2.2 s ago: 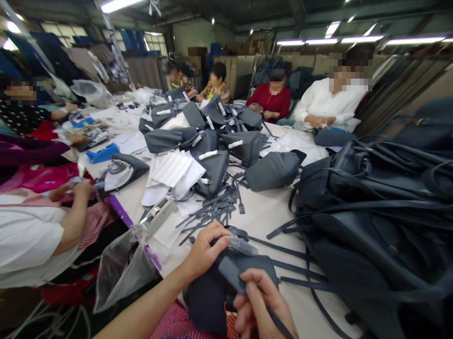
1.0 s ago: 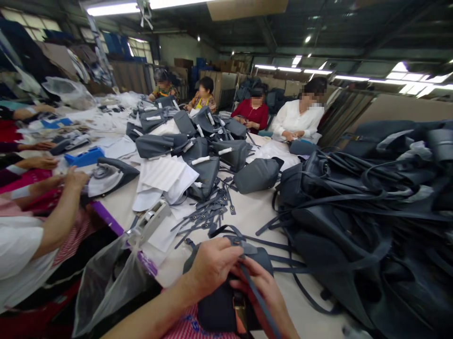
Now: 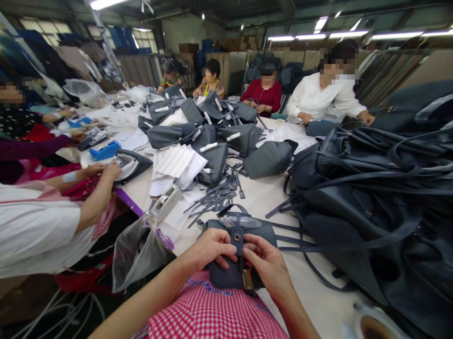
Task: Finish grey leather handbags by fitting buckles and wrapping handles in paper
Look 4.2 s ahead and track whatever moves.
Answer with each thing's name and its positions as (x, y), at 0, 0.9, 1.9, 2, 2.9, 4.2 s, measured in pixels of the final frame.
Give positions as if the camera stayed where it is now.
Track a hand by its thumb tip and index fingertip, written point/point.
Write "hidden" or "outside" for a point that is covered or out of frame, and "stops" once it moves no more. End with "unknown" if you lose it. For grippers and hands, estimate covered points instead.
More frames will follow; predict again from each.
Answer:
grey leather tag with gold ring: (238, 241) (239, 231) (240, 239) (241, 238) (245, 239) (241, 258)
left hand: (239, 252)/(231, 250) (239, 242)/(241, 239) (236, 251)/(236, 239) (238, 249)/(234, 237) (244, 237)/(246, 242) (244, 250)/(243, 240)
right hand: (242, 247)/(242, 239) (243, 242)/(247, 234) (242, 246)/(252, 240) (239, 247)/(252, 241) (243, 248)/(247, 234) (250, 278)/(256, 272)

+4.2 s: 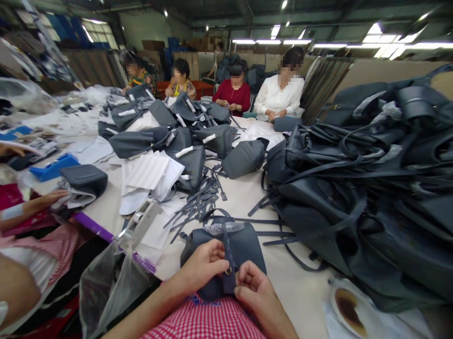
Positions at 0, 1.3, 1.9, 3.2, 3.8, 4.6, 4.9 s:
grey leather tag with gold ring: (229, 275) (222, 264) (222, 258) (224, 253) (214, 258) (218, 282) (225, 286)
white tissue paper sheet: hidden hidden (350, 338) (288, 294) (230, 285) (219, 293) (226, 294)
left hand: (230, 266)/(229, 253) (228, 250)/(227, 241) (225, 238)/(228, 234) (233, 238)/(226, 241) (215, 235)/(212, 240) (211, 254)/(209, 250) (206, 256)/(205, 271)
right hand: (239, 297)/(245, 288) (342, 307)/(352, 303) outside/(381, 328) (307, 278)/(300, 248) (235, 264)/(241, 265) (221, 274)/(222, 251) (227, 279)/(228, 247)

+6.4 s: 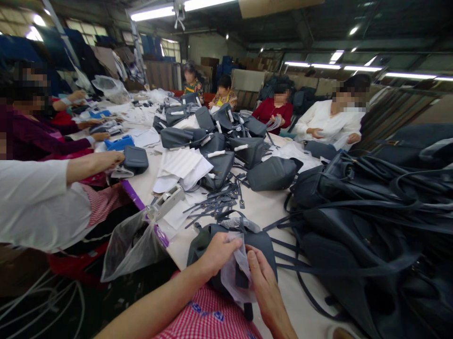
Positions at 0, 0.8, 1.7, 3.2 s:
white tissue paper sheet: (237, 271) (237, 278) (230, 264) (227, 267)
left hand: (243, 242)/(238, 251) (249, 240)/(243, 248) (236, 252)/(230, 248) (234, 246)/(233, 247)
right hand: (246, 253)/(244, 248) (255, 239)/(248, 244) (243, 226)/(242, 233) (237, 239)/(236, 241)

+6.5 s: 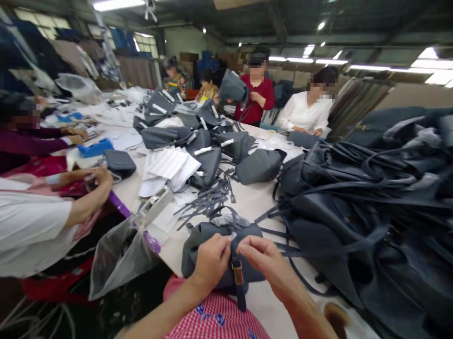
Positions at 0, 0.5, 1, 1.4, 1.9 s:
white tissue paper sheet: (231, 241) (228, 243) (223, 257) (217, 268) (213, 281)
left hand: (227, 243)/(231, 250) (225, 249)/(227, 255) (225, 246)/(229, 248) (224, 245)/(223, 251) (224, 248)/(216, 250)
right hand: (239, 248)/(246, 261) (228, 241)/(238, 256) (228, 242)/(234, 256) (224, 240)/(230, 233) (225, 242)/(225, 244)

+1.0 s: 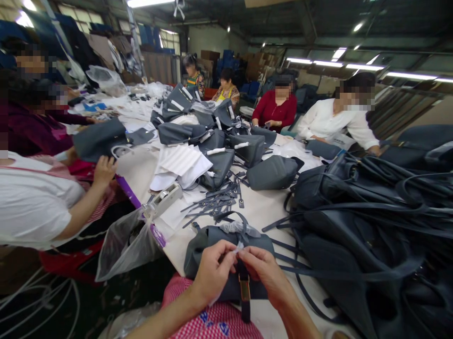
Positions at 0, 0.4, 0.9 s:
white tissue paper sheet: (231, 264) (224, 273) (219, 287)
left hand: (233, 252)/(237, 255) (233, 251)/(231, 257) (233, 255)/(223, 254)
right hand: (238, 249)/(242, 264) (234, 246)/(239, 239) (235, 249)/(234, 250)

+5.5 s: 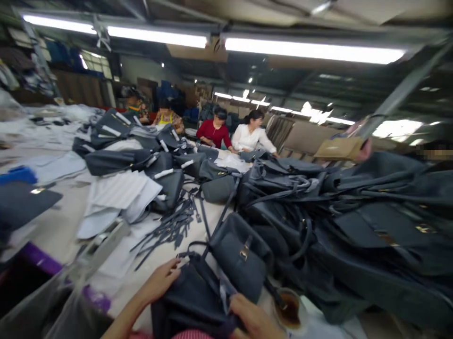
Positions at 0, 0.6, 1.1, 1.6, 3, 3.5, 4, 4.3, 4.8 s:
grey leather handbag with gold buckle and zipper: (193, 299) (187, 289) (190, 292) (187, 294) (194, 303) (187, 297) (202, 300) (204, 301) (187, 296)
left hand: (178, 271)/(181, 265) (149, 295)/(150, 295) (161, 282)/(175, 265) (157, 281)/(154, 277) outside/(214, 307) (201, 300)/(208, 294) (185, 274)/(182, 274) (181, 274)/(183, 268) (190, 320)/(164, 308)

